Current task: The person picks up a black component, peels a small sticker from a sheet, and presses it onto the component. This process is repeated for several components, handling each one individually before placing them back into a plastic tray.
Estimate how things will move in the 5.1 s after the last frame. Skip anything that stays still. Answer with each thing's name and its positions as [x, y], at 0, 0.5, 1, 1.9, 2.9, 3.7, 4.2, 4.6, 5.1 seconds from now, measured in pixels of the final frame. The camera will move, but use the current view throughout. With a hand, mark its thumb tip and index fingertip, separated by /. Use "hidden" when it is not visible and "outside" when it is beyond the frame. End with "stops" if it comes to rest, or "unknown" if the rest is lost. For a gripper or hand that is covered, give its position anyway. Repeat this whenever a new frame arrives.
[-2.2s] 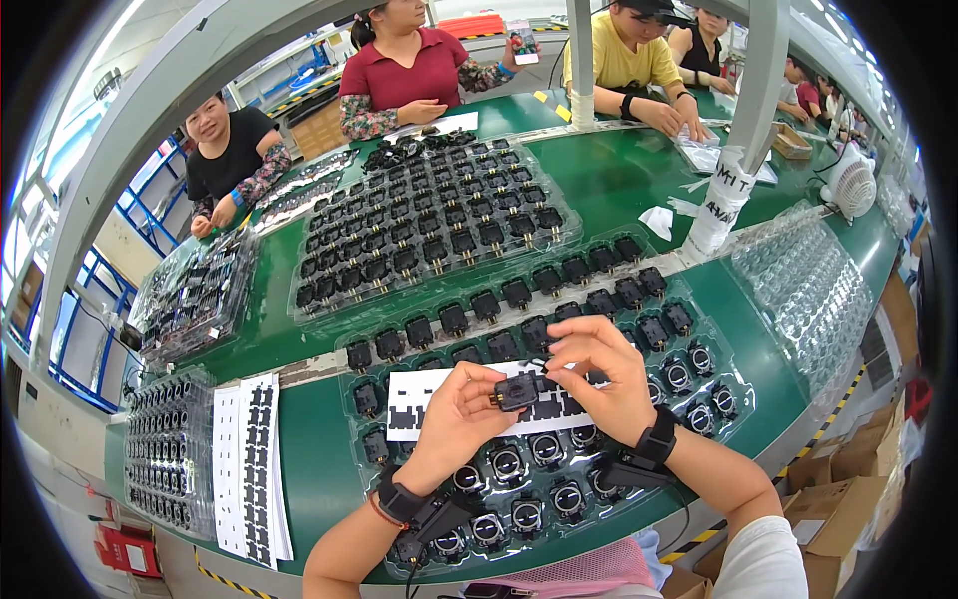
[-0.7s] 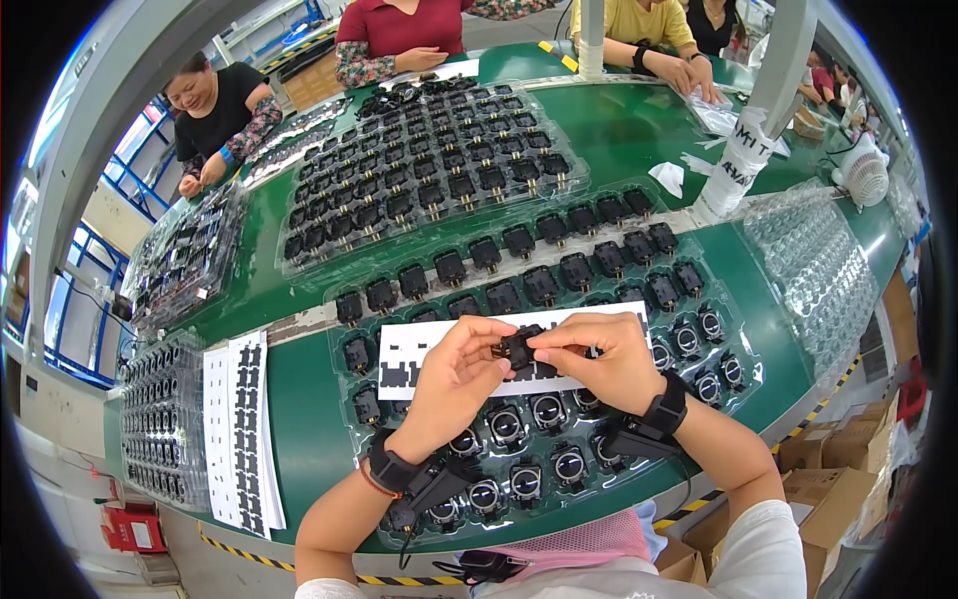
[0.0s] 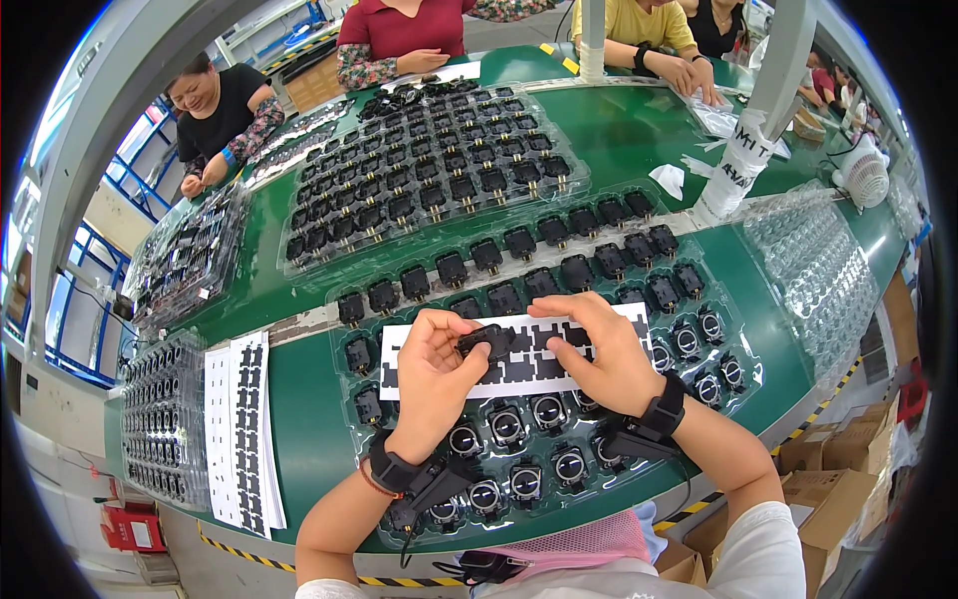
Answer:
white sheet of black stickers: [516, 353] [521, 356] [484, 356] [489, 330] [531, 365] [538, 364] [532, 361] stops
black plastic component: [485, 343] [473, 367] [412, 427] hidden hidden hidden hidden hidden hidden
small black sticker: hidden hidden [488, 328] [499, 296] [523, 341] [531, 339] stops
left hand: [485, 347]/[466, 325] [483, 372]/[490, 341] [413, 426]/[410, 399] [487, 412]/[477, 360] [515, 372]/[508, 336] [519, 384]/[510, 345] stops
right hand: [560, 341]/[546, 300] [554, 369]/[540, 321] [562, 353]/[545, 302] [580, 306]/[578, 284] [540, 370]/[535, 347] [541, 366]/[539, 350] [542, 362]/[543, 351] [545, 359]/[546, 350] [547, 356]/[545, 348]

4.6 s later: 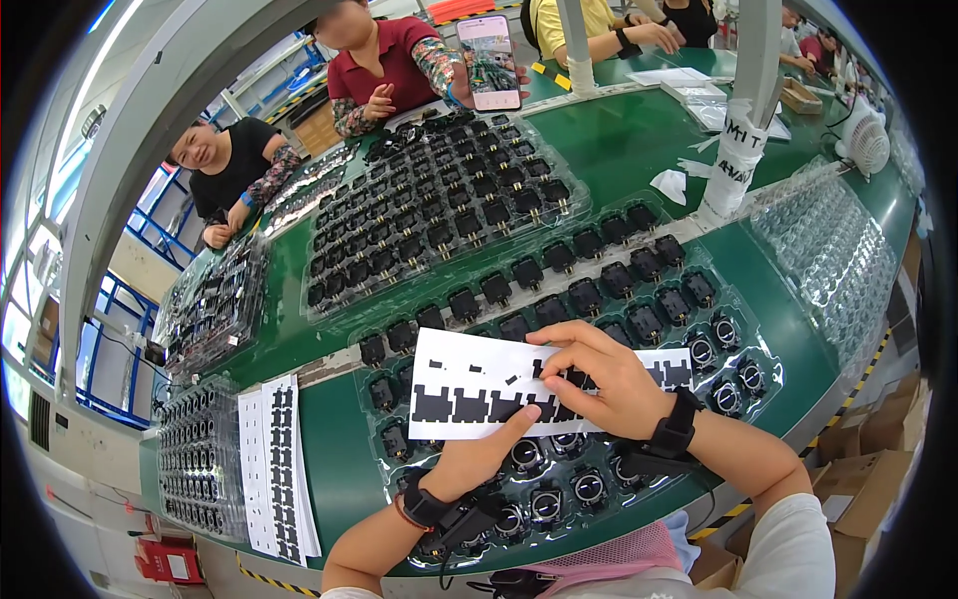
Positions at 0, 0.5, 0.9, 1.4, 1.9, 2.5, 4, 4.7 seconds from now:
white sheet of black stickers: [530, 388] [531, 388] [537, 390] [540, 388] [539, 389] [541, 386] [549, 379] [536, 384]
small black sticker: [539, 368] [540, 367] [543, 374] [543, 374] [541, 372] [542, 367] [579, 351] [536, 383]
right hand: [555, 384]/[555, 376] [556, 381]/[554, 374] [554, 391]/[553, 380] [556, 387]/[556, 381] [555, 384]/[557, 380] [558, 372]/[558, 366] [575, 366]/[580, 362] [551, 395]/[549, 388]

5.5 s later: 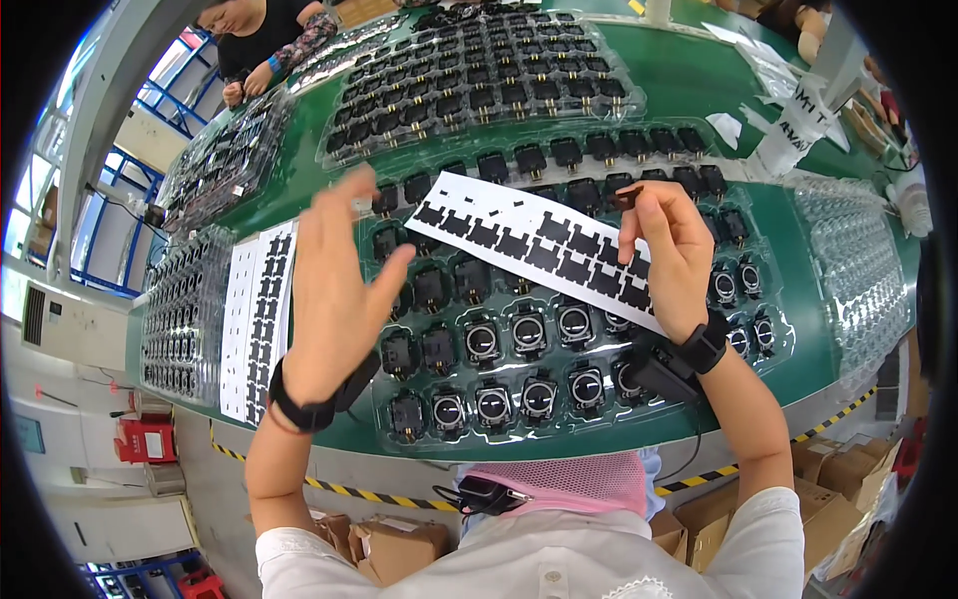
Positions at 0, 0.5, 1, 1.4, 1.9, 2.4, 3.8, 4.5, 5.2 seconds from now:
white sheet of black stickers: [539, 244] [539, 244] [539, 244] [539, 244] [539, 244] [539, 244] [553, 250] [548, 243] [528, 223]
black plastic component: [449, 410] [471, 392] [499, 369] [564, 250] [556, 239] [570, 232] [532, 245] [440, 413] [448, 408]
small black sticker: [626, 196] [607, 195] [606, 190] [609, 193] [583, 221] [573, 230] hidden hidden hidden
left hand: [402, 264]/[372, 197] [465, 423]/[430, 404] [538, 393]/[495, 371] [547, 284]/[553, 225] [546, 272]/[542, 219] [552, 248]/[562, 210] [535, 251]/[536, 218] [439, 414]/[429, 393] [459, 413]/[459, 387]
right hand: [643, 199]/[622, 199] [616, 222]/[608, 201] [610, 207]/[616, 181] [617, 207]/[622, 196] [598, 230]/[601, 216] [598, 247]/[598, 233] [597, 268]/[592, 224] [618, 234]/[607, 209] [624, 222]/[618, 201]

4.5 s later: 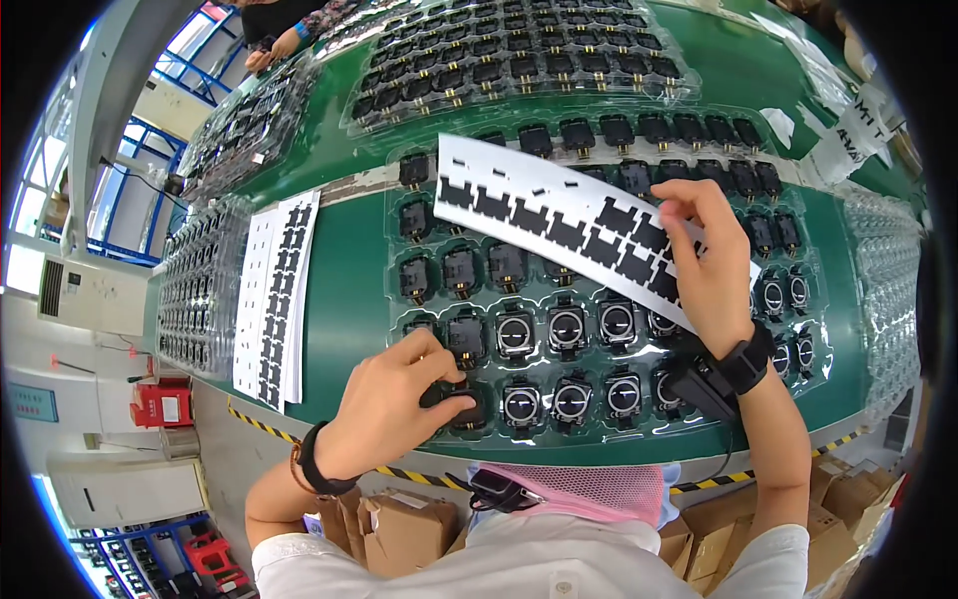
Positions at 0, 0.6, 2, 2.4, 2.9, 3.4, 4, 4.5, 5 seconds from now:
white sheet of black stickers: [591, 228] [574, 204] [613, 215] [594, 219] [637, 239] stops
black plastic component: [513, 334] [513, 334] [513, 334] [513, 334] [508, 326] [613, 247] [609, 223] [611, 232] [611, 233]
small black sticker: [615, 217] [611, 201] [644, 218] [697, 192] [650, 189] [663, 188] [621, 215] [619, 225] [617, 228]
small black sticker: [648, 234] [645, 225] hidden [629, 229] [648, 240] [648, 240] hidden hidden hidden
left hand: [460, 405]/[451, 382] [481, 405]/[484, 379] [598, 266]/[585, 220] [550, 222]/[540, 217] [524, 328]/[489, 320] [610, 287]/[609, 226] [601, 257]/[598, 198] [602, 265]/[604, 205] [605, 267]/[604, 207]
right hand: [666, 225]/[657, 196] [676, 212]/[672, 189] [662, 222]/[664, 211] [708, 195]/[706, 188] [674, 216]/[670, 179] [683, 209]/[687, 192] [645, 240]/[647, 226] stops

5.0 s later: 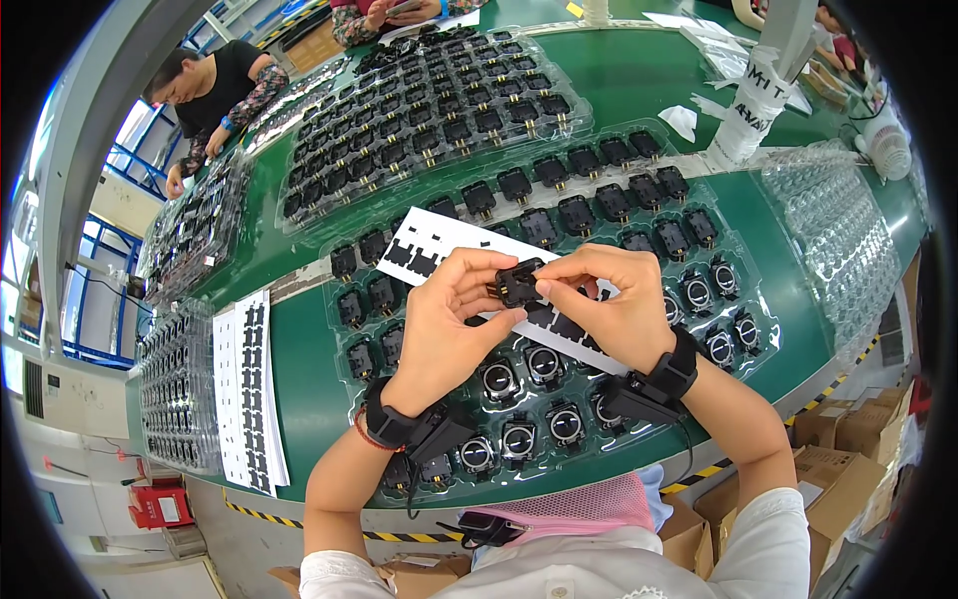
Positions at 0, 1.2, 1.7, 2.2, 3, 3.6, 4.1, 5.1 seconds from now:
white sheet of black stickers: [516, 297] [515, 283] [500, 233] [494, 229] [490, 252] [468, 251] [487, 280] [513, 280]
black plastic component: [519, 285] [434, 371] [455, 391] [453, 398] hidden hidden [461, 388] [461, 388]
small black sticker: hidden [549, 276] [551, 249] [548, 247] [535, 261] [532, 268] [552, 233] [538, 250]
left hand: [521, 316]/[509, 263] [434, 377]/[427, 349] [446, 382]/[438, 370] [447, 377]/[444, 370] [517, 291]/[505, 243] [506, 317]/[497, 265] [462, 317]/[453, 261] [508, 279]/[507, 241]
right hand: [550, 288]/[545, 275] [561, 294]/[551, 245] [580, 242]/[571, 219] [580, 239]/[570, 217] [546, 279]/[550, 262] [543, 290]/[550, 282] [573, 243]/[567, 229] [548, 275]/[558, 266]

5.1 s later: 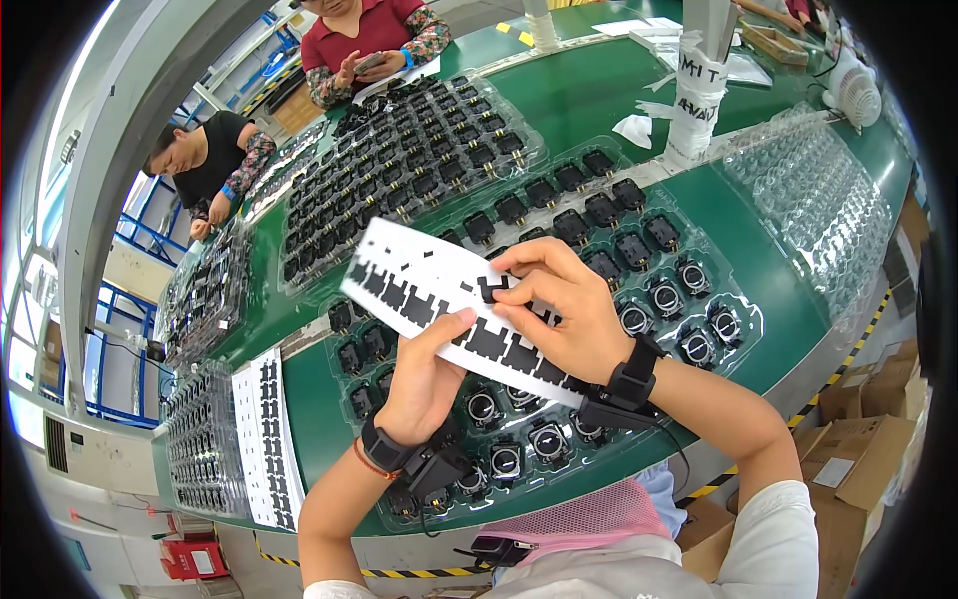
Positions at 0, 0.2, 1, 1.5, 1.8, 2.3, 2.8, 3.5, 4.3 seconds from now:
black plastic component: [472, 479] [472, 479] [472, 479] [472, 479] [476, 480] [467, 347] [476, 314] [488, 330] [493, 335]
small black sticker: [494, 288] [487, 295] [519, 258] [495, 276] [495, 273] [514, 273] [495, 301] [491, 323] [495, 330]
left hand: [471, 318]/[471, 283] [469, 317]/[464, 281] [464, 316]/[454, 292] [450, 454]/[463, 445] [461, 483]/[480, 472] [494, 377]/[468, 354] [485, 339]/[477, 291] [489, 348]/[496, 299] [479, 354]/[498, 296]
right hand: [507, 309]/[513, 300] [503, 318]/[506, 308] [536, 267]/[524, 266] [521, 288]/[506, 257] [520, 283]/[511, 255] [527, 278]/[523, 270] [518, 302]/[506, 289] [519, 323]/[506, 317] [520, 331]/[506, 323]

